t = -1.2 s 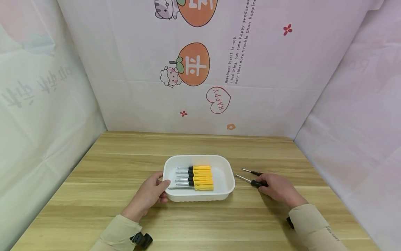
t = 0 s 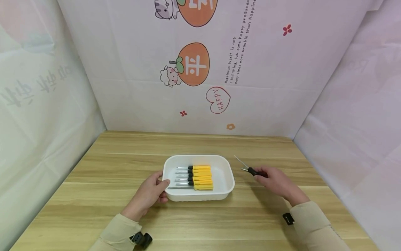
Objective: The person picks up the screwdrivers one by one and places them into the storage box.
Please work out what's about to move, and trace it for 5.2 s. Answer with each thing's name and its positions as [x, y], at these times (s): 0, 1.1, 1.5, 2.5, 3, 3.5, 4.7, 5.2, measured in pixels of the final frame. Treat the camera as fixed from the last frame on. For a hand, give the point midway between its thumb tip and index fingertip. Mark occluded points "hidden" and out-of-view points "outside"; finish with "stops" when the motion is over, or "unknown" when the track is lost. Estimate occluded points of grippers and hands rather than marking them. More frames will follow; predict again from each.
large black screwdriver: [252, 171] [233, 164] [222, 164] [200, 175] [197, 183] [197, 188] [198, 191] [200, 191]
right hand: [257, 176] [239, 167] [229, 166] [209, 177] [206, 185] [205, 188] [206, 191] [208, 191]

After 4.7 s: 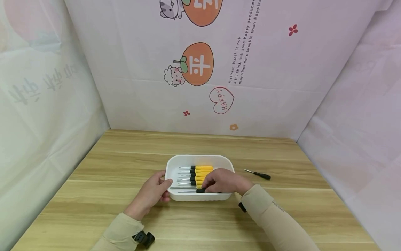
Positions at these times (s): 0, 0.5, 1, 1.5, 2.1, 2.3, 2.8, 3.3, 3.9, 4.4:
large black screwdriver: [200, 191] [202, 192] hidden hidden hidden hidden [210, 191] stops
right hand: [209, 191] [210, 191] [209, 191] [209, 190] [209, 184] [210, 181] [214, 173] [221, 165] [234, 156] [243, 154]

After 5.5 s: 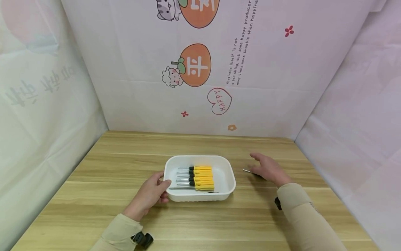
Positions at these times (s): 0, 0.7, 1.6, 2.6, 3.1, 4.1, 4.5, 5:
small black screwdriver: [251, 172] [251, 172] [247, 173] [245, 171] [242, 167] [233, 161] [227, 160] [219, 161]
right hand: [254, 160] [254, 164] [258, 172] [254, 170] [250, 165] [242, 154] [238, 155] [230, 157]

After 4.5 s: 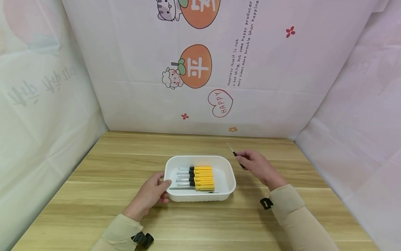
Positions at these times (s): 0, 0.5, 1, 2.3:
small black screwdriver: [237, 156] [228, 158] [217, 163] [203, 186]
right hand: [240, 157] [232, 159] [221, 165] [209, 187]

